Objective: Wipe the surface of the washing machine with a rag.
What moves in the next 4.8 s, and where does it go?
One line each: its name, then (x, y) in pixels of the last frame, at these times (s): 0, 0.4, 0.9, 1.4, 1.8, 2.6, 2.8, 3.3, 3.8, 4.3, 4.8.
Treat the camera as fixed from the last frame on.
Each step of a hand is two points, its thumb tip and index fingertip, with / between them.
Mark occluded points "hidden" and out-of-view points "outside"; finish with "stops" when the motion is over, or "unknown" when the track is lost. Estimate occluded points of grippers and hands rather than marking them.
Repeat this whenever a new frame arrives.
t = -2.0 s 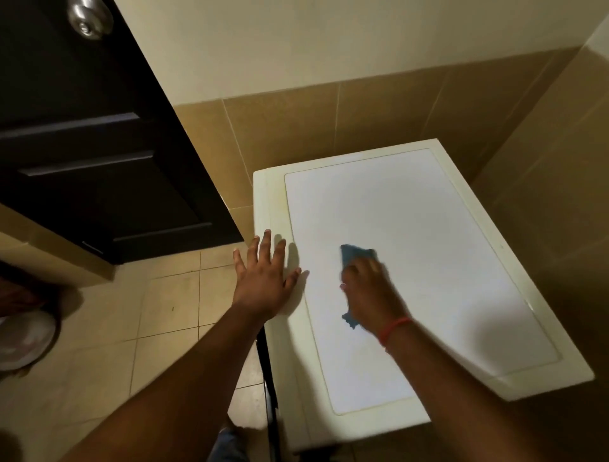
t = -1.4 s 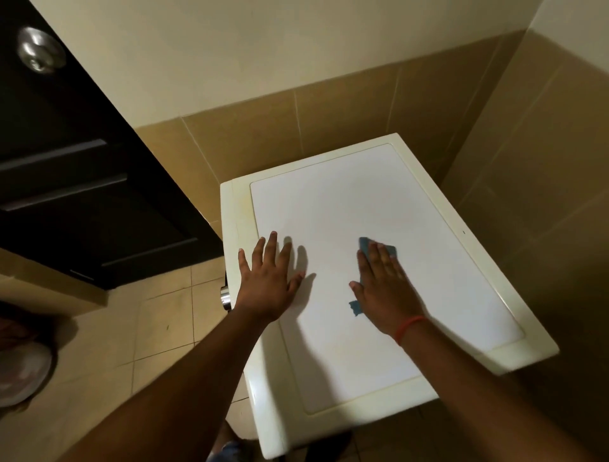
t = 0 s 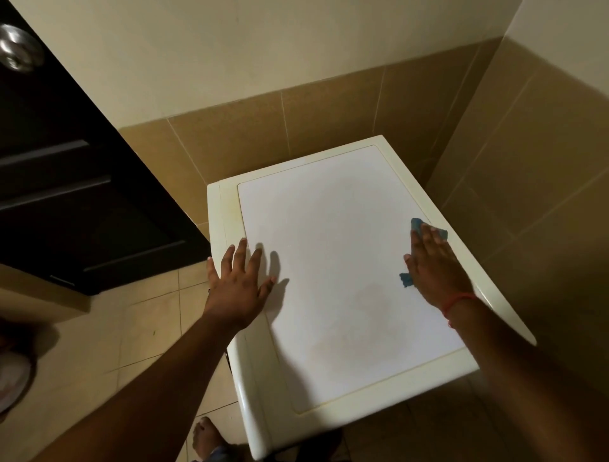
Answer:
blue rag: (425, 233) (425, 227) (345, 245) (296, 255) (275, 248) (255, 230) (267, 232) (319, 240) (383, 224) (399, 210) (316, 235)
left hand: (272, 276)/(257, 245) (269, 276)/(254, 245) (253, 273)/(238, 244) (220, 277)/(204, 250) (195, 273)/(183, 246) (160, 269)/(154, 239) (168, 267)/(161, 237) (228, 275)/(214, 242) (277, 271)/(261, 238) (270, 270)/(252, 237) (236, 276)/(216, 244)
right hand: (412, 256)/(420, 233) (411, 250)/(421, 222) (334, 273)/(339, 245) (291, 290)/(291, 254) (256, 276)/(270, 247) (235, 262)/(244, 232) (253, 270)/(259, 237) (315, 269)/(316, 245) (382, 253)/(382, 227) (392, 242)/(393, 214) (309, 266)/(316, 241)

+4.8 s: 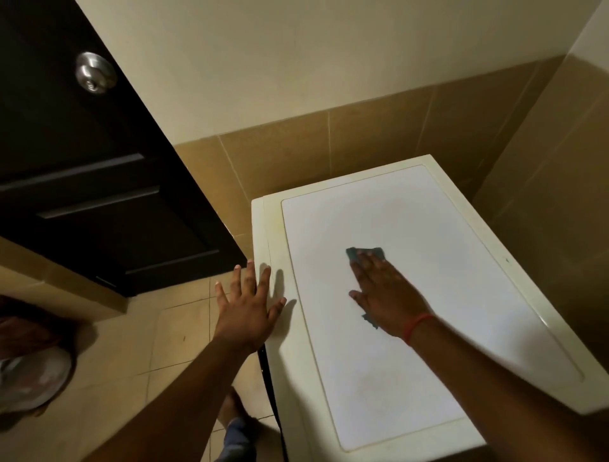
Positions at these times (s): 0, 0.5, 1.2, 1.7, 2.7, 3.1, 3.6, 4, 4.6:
blue rag: (364, 257) (276, 261) (267, 199) (290, 189) (427, 246) (462, 231) (455, 213) (391, 237) (277, 279)
left hand: (283, 296)/(265, 262) (248, 274)/(238, 246) (221, 250)/(214, 226) (224, 246)/(218, 223) (325, 248)/(312, 220) (342, 249)/(328, 221) (327, 256)/(313, 228) (287, 256)/(272, 229) (262, 274)/(250, 247)
right hand: (357, 290)/(363, 263) (262, 293)/(269, 264) (248, 221)/(261, 203) (273, 210)/(284, 193) (404, 278)/(414, 251) (450, 258)/(457, 237) (437, 235)/(446, 215) (365, 268)/(380, 244) (265, 318)/(269, 285)

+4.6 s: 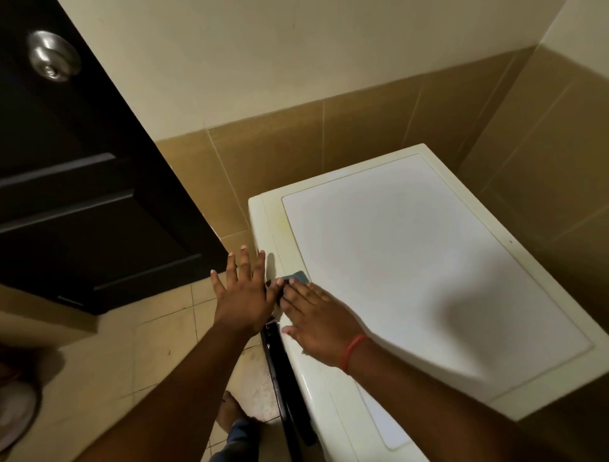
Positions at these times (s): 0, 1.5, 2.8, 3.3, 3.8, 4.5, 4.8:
blue rag: (294, 281) (468, 226) (276, 201) (317, 171) (365, 156) (402, 140) (444, 159)
left hand: (279, 277)/(260, 249) (316, 261)/(300, 229) (247, 217)/(243, 192) (263, 198)/(257, 177) (294, 189)/(289, 169) (313, 191)/(311, 172) (304, 185)/(303, 165)
right hand: (287, 323)/(285, 288) (461, 277)/(466, 248) (261, 228)/(271, 207) (303, 194)/(311, 178) (350, 183)/(358, 160) (385, 149)/(398, 144) (422, 168)/(447, 159)

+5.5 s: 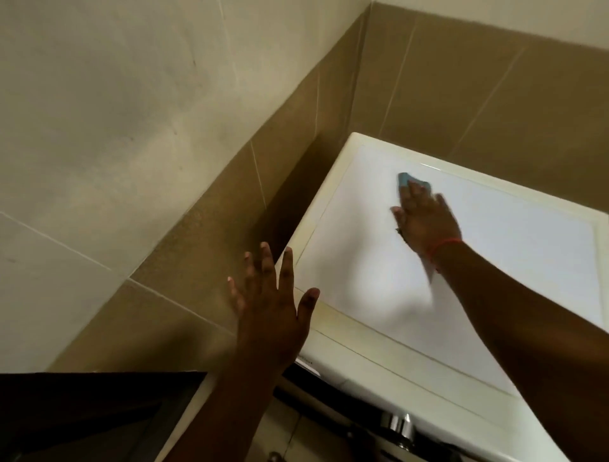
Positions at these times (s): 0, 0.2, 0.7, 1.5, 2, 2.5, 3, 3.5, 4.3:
blue rag: (413, 186) (421, 214) (460, 270) (568, 360) (601, 399) (604, 394) (378, 323) (311, 254) (383, 270)
left hand: (314, 285)/(286, 246) (310, 293)/(285, 255) (326, 309)/(302, 272) (468, 341)/(433, 285) (518, 354)/(474, 302) (488, 335)/(459, 282) (361, 275)/(343, 234) (305, 233)/(295, 197) (347, 255)/(333, 220)
right hand: (401, 206)/(414, 188) (401, 237)/(419, 218) (426, 292)/(450, 271) (530, 407)/(561, 363) (573, 434)/(570, 396) (574, 436)/(582, 398) (352, 367)/(367, 329) (276, 281)/(296, 252) (367, 308)/(379, 276)

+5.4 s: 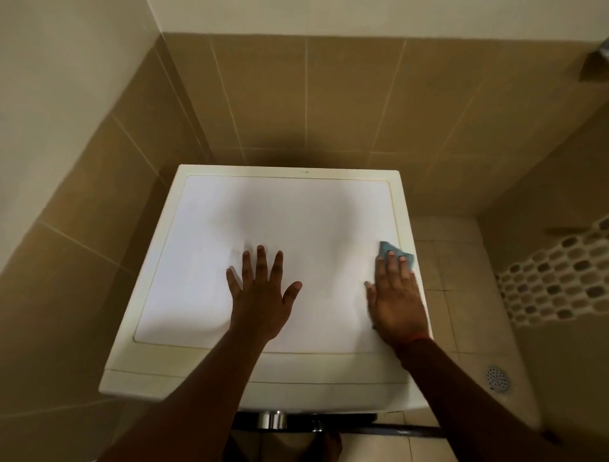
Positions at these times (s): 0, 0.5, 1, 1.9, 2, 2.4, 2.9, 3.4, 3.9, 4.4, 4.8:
blue rag: (395, 255) (290, 248) (142, 266) (203, 158) (226, 159) (350, 167) (403, 191) (422, 271) (350, 356) (122, 356) (108, 335)
left hand: (296, 279)/(276, 254) (227, 277)/(208, 254) (117, 287)/(113, 270) (150, 280)/(135, 252) (157, 280)/(144, 252) (227, 274)/(212, 247) (306, 281)/(286, 250) (330, 324)/(311, 286) (167, 385)/(161, 333) (47, 437)/(52, 388) (49, 458)/(52, 414)
right hand: (373, 284)/(385, 259) (270, 280)/(281, 253) (136, 303)/(137, 275) (192, 172)/(200, 156) (217, 172)/(224, 156) (338, 178)/(348, 162) (388, 211)/(401, 194) (402, 295)/(418, 273) (317, 378)/(345, 349) (102, 403)/(118, 358) (98, 378)/(106, 339)

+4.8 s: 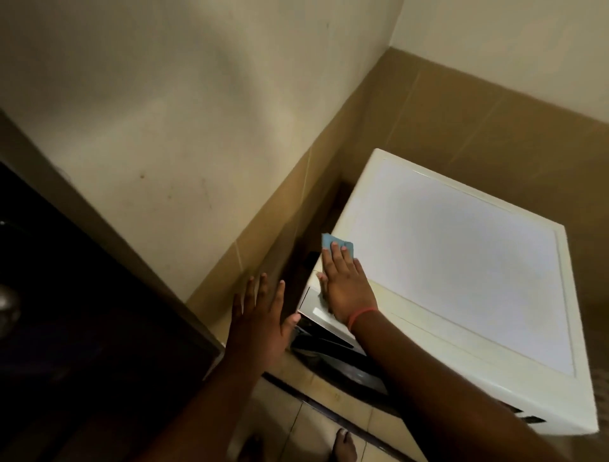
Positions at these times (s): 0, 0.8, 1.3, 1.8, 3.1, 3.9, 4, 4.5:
blue rag: (337, 246) (295, 283) (301, 314) (292, 287) (328, 309) (317, 272) (331, 277) (389, 304)
left hand: (295, 309)/(278, 284) (291, 363)/(255, 345) (279, 386)/(238, 367) (286, 395)/(248, 374) (305, 385)/(264, 357) (321, 296)/(302, 263) (320, 286)/(304, 256) (367, 283)/(364, 250)
right hand: (322, 272)/(328, 249) (312, 319)/(290, 300) (340, 331)/(302, 329) (307, 323)/(284, 301) (356, 331)/(326, 317) (326, 309)/(308, 280) (339, 310)/(330, 279) (383, 325)/(392, 301)

